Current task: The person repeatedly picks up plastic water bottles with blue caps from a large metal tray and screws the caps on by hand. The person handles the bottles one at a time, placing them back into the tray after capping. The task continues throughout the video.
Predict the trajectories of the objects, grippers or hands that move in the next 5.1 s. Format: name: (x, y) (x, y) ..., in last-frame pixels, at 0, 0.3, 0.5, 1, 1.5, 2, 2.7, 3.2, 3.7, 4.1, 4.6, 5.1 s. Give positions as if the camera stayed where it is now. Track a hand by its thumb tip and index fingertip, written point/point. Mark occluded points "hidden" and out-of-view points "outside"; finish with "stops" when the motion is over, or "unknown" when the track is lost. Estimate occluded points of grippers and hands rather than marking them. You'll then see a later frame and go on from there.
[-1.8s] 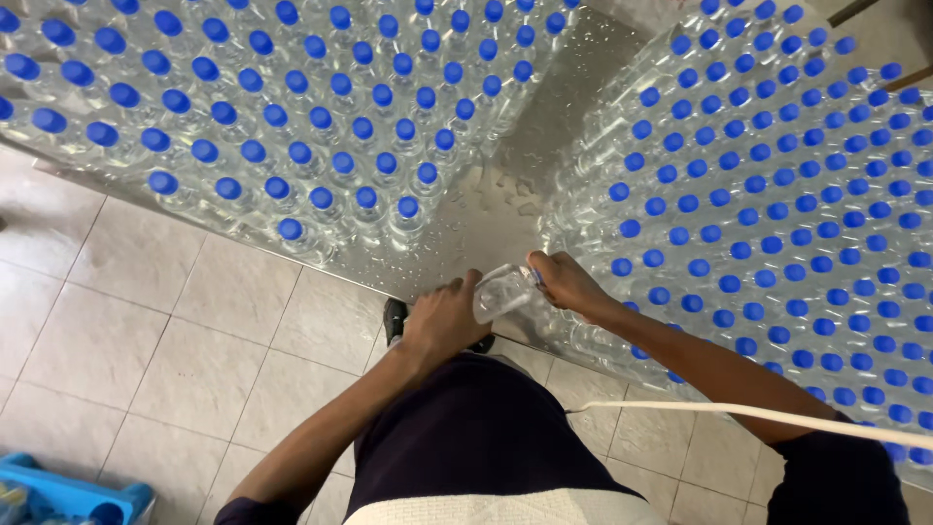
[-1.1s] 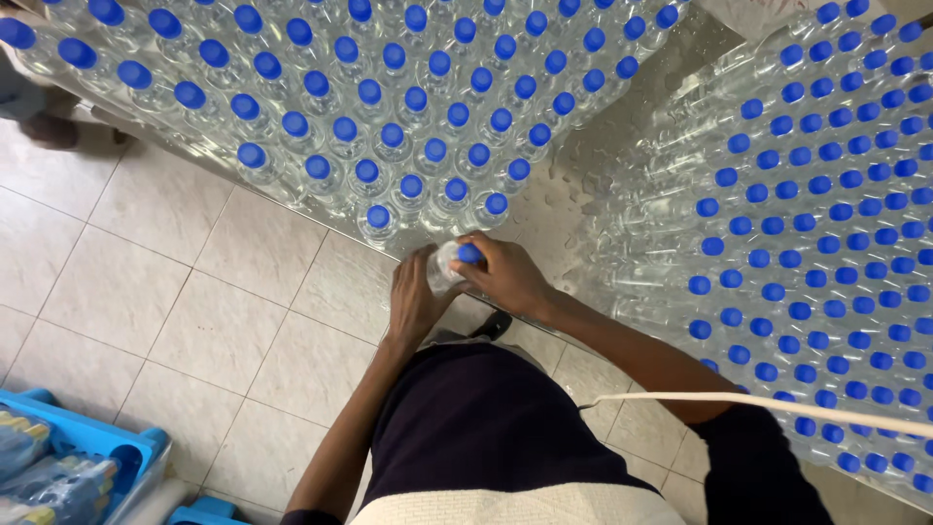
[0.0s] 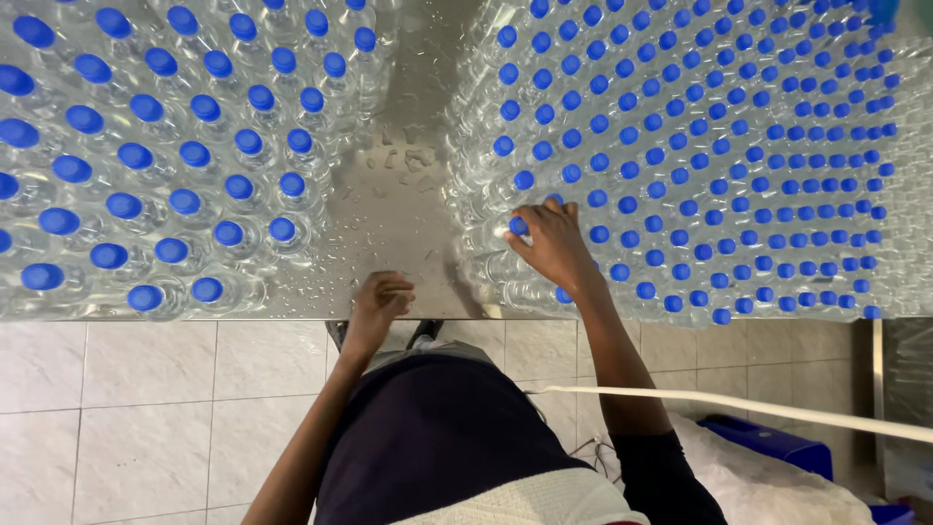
clear water bottle with blue cap: (499, 241) (475, 258) (471, 260) (447, 258) (438, 270) (442, 305) (401, 269) (278, 300) (269, 282) stops
clear water bottle with blue cap: hidden hidden hidden hidden hidden hidden hidden hidden (482, 284) (520, 271) (485, 288) (388, 251)
left hand: (409, 293)/(402, 274) (489, 296)/(451, 217) (481, 282)/(462, 228) (448, 283)/(439, 233) (431, 300)/(434, 246) (428, 355)/(452, 297) (401, 284)/(390, 242) (304, 325)/(255, 320) (280, 325)/(245, 320) (380, 297)/(372, 284) (499, 324)/(478, 247) (414, 255)/(383, 250)
right hand: (509, 238)/(513, 218) (492, 267)/(491, 242) (503, 281)/(491, 236) (486, 264)/(483, 220) (473, 253)/(503, 269) (484, 313)/(488, 281) (422, 226)/(427, 220) (258, 309)/(265, 281) (371, 244)/(366, 263) (529, 277)/(536, 246) (498, 303)/(498, 276) (495, 281)/(489, 246)

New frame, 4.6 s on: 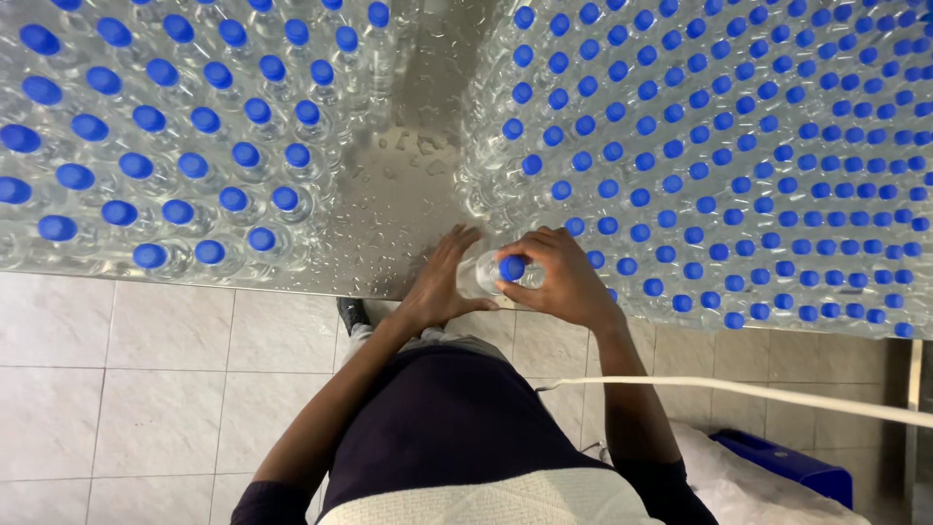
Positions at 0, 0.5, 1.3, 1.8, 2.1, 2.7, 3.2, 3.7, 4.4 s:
clear water bottle with blue cap: (485, 273) (394, 231) (432, 234) (406, 232) (382, 228) (428, 248) (434, 270) (407, 311) (390, 234)
left hand: (499, 310)/(482, 232) (419, 238)/(390, 231) (456, 278)/(439, 228) (431, 258)/(414, 238) (409, 244)/(391, 240) (440, 285)/(426, 244) (436, 313)/(442, 269) (405, 339)/(439, 310) (400, 267)/(373, 215)
right hand: (496, 287)/(498, 259) (494, 264)/(491, 229) (483, 226)/(470, 191) (499, 214)/(497, 169) (517, 238)/(518, 217) (480, 233)/(463, 201) (474, 245)/(492, 244) (466, 300)/(496, 290) (401, 205)/(406, 201)

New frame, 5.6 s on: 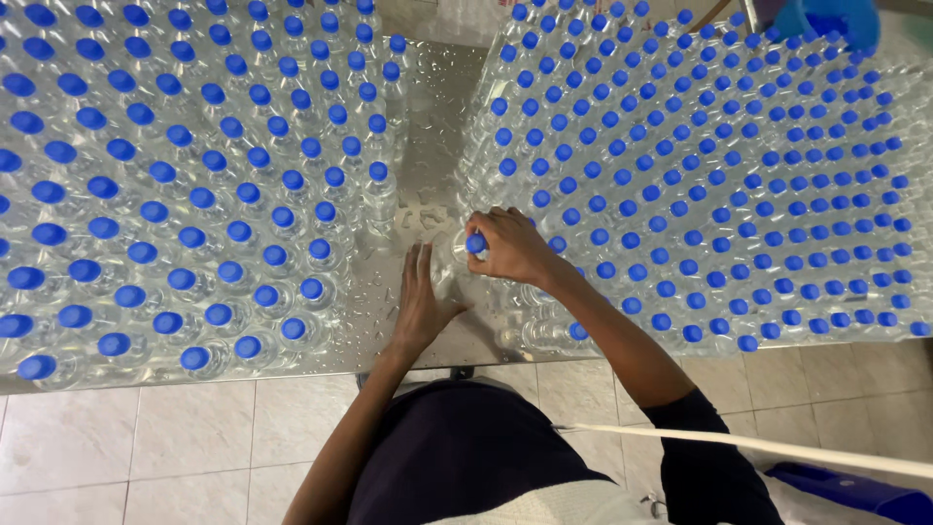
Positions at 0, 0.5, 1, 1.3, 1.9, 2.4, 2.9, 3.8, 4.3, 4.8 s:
clear water bottle with blue cap: (456, 265) (467, 298) (471, 303) (467, 335) (437, 319) (384, 258) (372, 222) stops
clear water bottle with blue cap: (493, 191) (493, 191) (493, 191) (493, 191) (493, 191) (493, 191) (493, 194) (473, 307) (480, 341) (467, 353)
left hand: (472, 308)/(428, 241) (463, 316)/(455, 270) (461, 325)/(461, 273) (456, 374)/(467, 318) (406, 330)/(435, 296) (416, 333)/(376, 287) (431, 339)/(402, 295) (466, 330)/(453, 285) (473, 366)/(476, 318) (457, 393)/(470, 333)
right hand: (468, 257)/(474, 234) (502, 263)/(537, 288) (502, 290)/(529, 299) (507, 351)/(510, 308) (473, 289)/(498, 312) (370, 238)/(379, 226) (503, 180)/(509, 160) (487, 332)/(498, 287) (506, 353)/(509, 318) (503, 331)/(504, 334)

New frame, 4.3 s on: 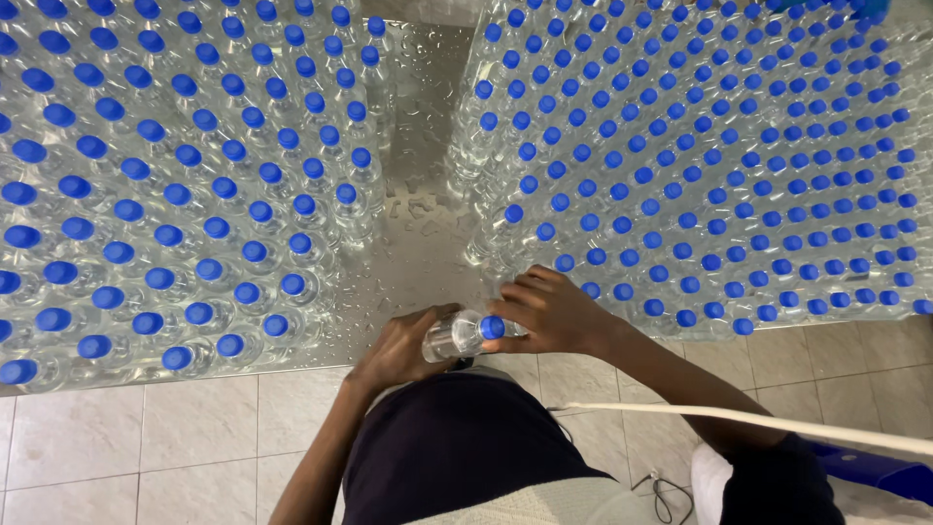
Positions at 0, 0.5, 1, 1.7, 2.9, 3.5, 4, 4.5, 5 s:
clear water bottle with blue cap: (458, 335) (444, 348) (411, 366) (371, 282) (352, 246) stops
clear water bottle with blue cap: (494, 236) (494, 236) (494, 236) (494, 236) (446, 272) (435, 281) (455, 304) (506, 360) (444, 323)
left hand: (455, 359)/(456, 311) (437, 388)/(451, 326) (427, 406)/(446, 348) (406, 316)/(352, 274) (455, 300)/(427, 265) (439, 311)/(414, 281) (452, 337)/(443, 285) (502, 414)/(519, 369) (428, 342)/(447, 301)
right hand: (485, 347)/(489, 310) (482, 324)/(485, 326) (464, 290)/(481, 321) (356, 265)/(370, 251) (463, 248)/(469, 219) (480, 256)/(471, 232) (488, 286)/(482, 290) (557, 372)/(552, 330) (486, 290)/(517, 303)

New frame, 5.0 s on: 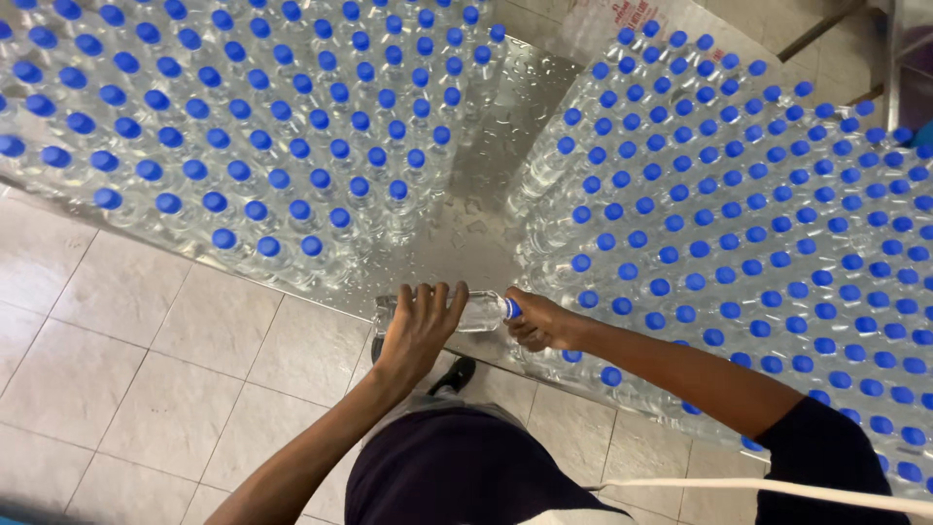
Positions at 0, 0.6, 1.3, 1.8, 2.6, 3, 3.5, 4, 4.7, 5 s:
clear water bottle with blue cap: (449, 312) (387, 254) (381, 240) stops
clear water bottle with blue cap: (555, 233) (555, 233) (551, 242) (483, 294) (486, 310) (449, 350) (392, 318) (353, 288) (358, 272) (358, 272)
clear water bottle with blue cap: (553, 277) (553, 277) (553, 277) (553, 277) (553, 277) (553, 277) (553, 277) (553, 277) (545, 284) (512, 293)
left hand: (427, 320)/(458, 289) (393, 326)/(367, 279) (443, 338)/(435, 288) (492, 322)/(481, 263) (479, 334)/(493, 285) (446, 380)/(480, 352) (399, 319)/(405, 288) (388, 322)/(346, 285) (460, 319)/(453, 296) (513, 331)/(499, 258)
right hand: (498, 295)/(523, 318) (379, 243)/(392, 226) (560, 234)/(573, 219) (504, 303)/(506, 272) (516, 301)/(527, 309) (493, 370)/(514, 344) (438, 280)/(458, 295) (334, 276)/(350, 257) (559, 281)/(571, 265) (512, 308)/(526, 281)

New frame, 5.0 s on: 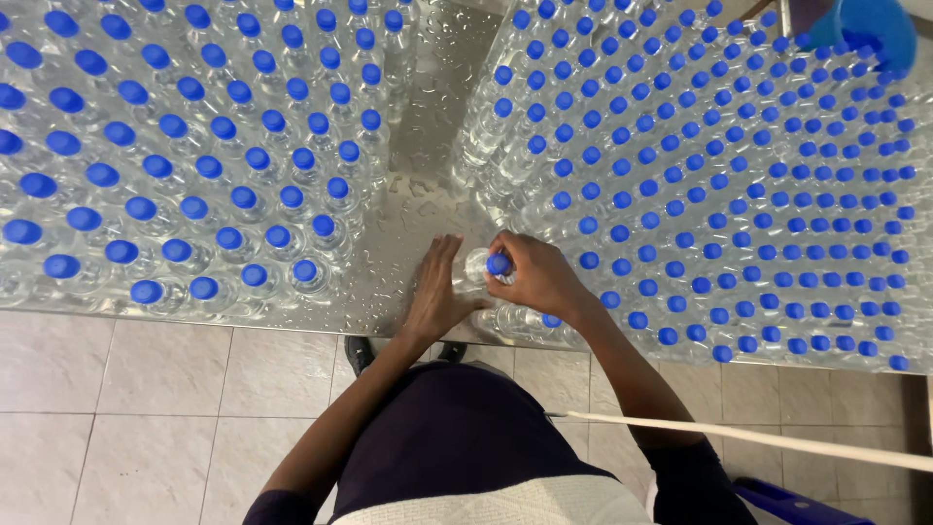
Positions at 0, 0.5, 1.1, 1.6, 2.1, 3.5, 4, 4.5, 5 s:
clear water bottle with blue cap: (481, 270) (460, 294) (462, 298) (464, 328) (420, 353) (389, 87) (399, 88) stops
clear water bottle with blue cap: (484, 141) (484, 141) (484, 141) (484, 141) (484, 141) (484, 141) (475, 154) (463, 231) (450, 248)
left hand: (489, 306)/(460, 236) (454, 311)/(460, 268) (459, 308)/(466, 270) (460, 363)/(474, 312) (410, 393)/(452, 356) (409, 324)/(384, 267) (447, 317)/(430, 266) (473, 270)/(445, 221) (460, 285)/(439, 245)
right hand: (485, 285)/(493, 254) (488, 293)/(503, 283) (499, 288)/(522, 305) (487, 345)/(507, 319) (465, 366)/(476, 317) (383, 55)/(393, 48) (486, 139)/(490, 117) (483, 213)/(484, 168) (530, 224)/(526, 208)

